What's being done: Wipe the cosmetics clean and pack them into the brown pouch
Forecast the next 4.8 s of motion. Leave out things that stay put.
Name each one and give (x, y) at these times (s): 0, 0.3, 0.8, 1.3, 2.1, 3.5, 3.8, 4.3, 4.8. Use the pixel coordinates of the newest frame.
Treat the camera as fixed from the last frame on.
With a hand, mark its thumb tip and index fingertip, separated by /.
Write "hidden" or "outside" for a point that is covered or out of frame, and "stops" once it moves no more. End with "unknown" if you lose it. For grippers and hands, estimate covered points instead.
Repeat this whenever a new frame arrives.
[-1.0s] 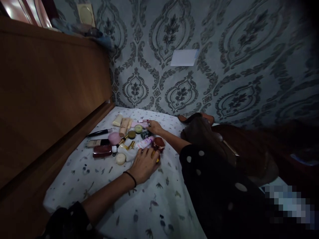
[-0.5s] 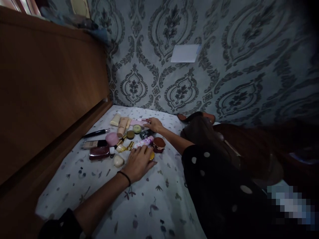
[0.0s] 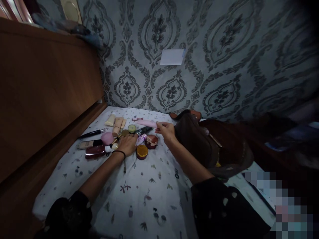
pale pink tube: (148, 123) (161, 128) (164, 132) (165, 132) (162, 134) (159, 133) stops
dark green tube: (144, 130) (144, 130) (144, 130) (144, 130) (136, 118) (136, 114) stops
white and pink printed tube: (141, 139) (142, 138) (130, 130) hidden hidden hidden hidden hidden hidden
small pink lip tube: (138, 119) (138, 119) (138, 119) (138, 119) hidden (142, 112) (141, 122) (138, 127) (140, 127)
left hand: (137, 145)/(137, 139) (135, 143)/(136, 140) (125, 132)/(126, 129) (130, 130)/(130, 130) (131, 121)/(133, 117) (137, 117)/(140, 112) (134, 120)/(139, 121) (127, 117)/(134, 117) (142, 123)/(143, 122)
right hand: (155, 121)/(155, 125) (168, 130)/(168, 131) (169, 136)/(171, 134) (169, 137)/(171, 134) (167, 137)/(168, 134) (166, 137)/(165, 135) stops

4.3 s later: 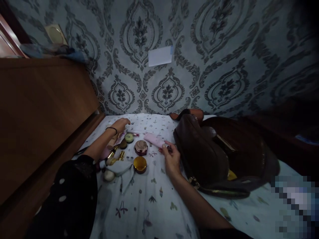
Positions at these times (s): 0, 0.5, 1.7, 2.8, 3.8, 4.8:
pale pink tube: (156, 141) (156, 141) (154, 144) (150, 144) (146, 144) (146, 145)
white wipe: (123, 170) (123, 170) hidden (123, 167) (130, 184) (130, 183)
left hand: (122, 126)/(130, 125) (138, 130)/(139, 129) (145, 156)/(144, 140) (122, 172)/(124, 168) (130, 185)/(130, 183) (132, 183)/(129, 184)
right hand: (163, 144)/(164, 141) (162, 144)/(163, 141) (159, 146)/(161, 143) (152, 149)/(156, 145) (147, 154)/(149, 148) (148, 152)/(149, 149)

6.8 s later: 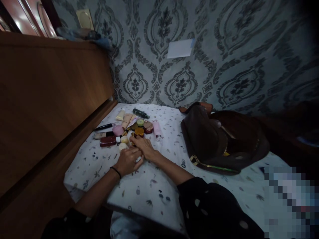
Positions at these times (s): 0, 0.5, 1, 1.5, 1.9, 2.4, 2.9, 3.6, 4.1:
slim gold bottle: (132, 139) (137, 137) (138, 144) (140, 147) stops
dark bottle with gold cap: hidden (125, 133) (125, 133) (126, 134) (130, 131) (138, 133) (143, 141) stops
left hand: (142, 155)/(140, 160) (142, 154)/(140, 158) (143, 155)/(140, 158) (143, 157)/(142, 158) (144, 157)/(142, 158) (143, 156)/(141, 159) (145, 161)/(143, 163) stops
right hand: (131, 146)/(131, 143) (139, 139)/(139, 136) (141, 140)/(140, 140) (131, 131)/(127, 131) (133, 131)/(132, 130) (142, 125)/(145, 131) (141, 147)/(141, 142) (147, 141)/(144, 139) (150, 144)/(149, 142)

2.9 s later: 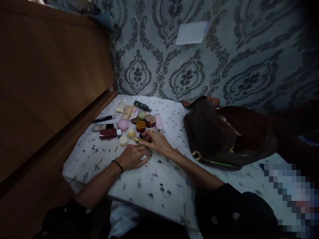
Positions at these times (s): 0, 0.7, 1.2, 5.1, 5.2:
white wipe: (144, 157) (144, 157) (143, 155) (161, 151) (167, 150)
dark bottle with gold cap: (145, 135) (146, 133) (146, 134) hidden (268, 197)
left hand: (147, 155)/(145, 157) (148, 154)/(144, 157) (148, 153)/(144, 156) (171, 149)/(164, 156) (178, 148)/(173, 156)
right hand: (142, 140)/(143, 136) (149, 134)/(146, 133) (152, 138)/(151, 135) unknown

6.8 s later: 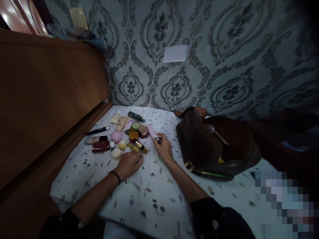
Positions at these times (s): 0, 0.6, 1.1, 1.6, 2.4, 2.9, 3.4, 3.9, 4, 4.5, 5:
right hand: (155, 139)/(156, 135) (157, 137)/(159, 134) (155, 140)/(156, 136) (156, 139)/(157, 135) (153, 142)/(155, 135) (153, 142)/(156, 136) (154, 141)/(155, 136) (153, 140)/(155, 136) (152, 140)/(155, 136) (142, 130)/(142, 128) (100, 141)/(99, 140)

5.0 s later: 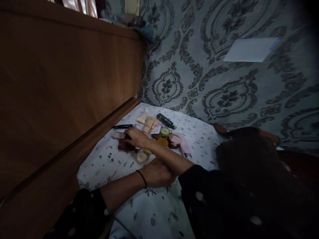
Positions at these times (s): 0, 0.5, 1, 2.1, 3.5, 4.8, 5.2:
white wipe: hidden hidden hidden (183, 153) (185, 162) (189, 181) (183, 161)
slim gold bottle: (158, 156) (158, 156) (152, 146) (159, 150) stops
foundation bottle with black cap: (121, 135) (121, 135) (173, 133) (199, 178) (188, 183) (192, 191) (187, 185)
left hand: (173, 175)/(172, 173) (168, 173)/(166, 174) (158, 157)/(161, 155) (181, 159)/(187, 156) (187, 162)/(188, 157) (187, 178)/(194, 178) (185, 160)/(183, 161)
right hand: (126, 139)/(125, 137) (128, 138)/(127, 136) (174, 141)/(174, 139) (202, 181)/(202, 175) (195, 179)/(184, 164) (194, 179)/(181, 170) (195, 181)/(180, 175)

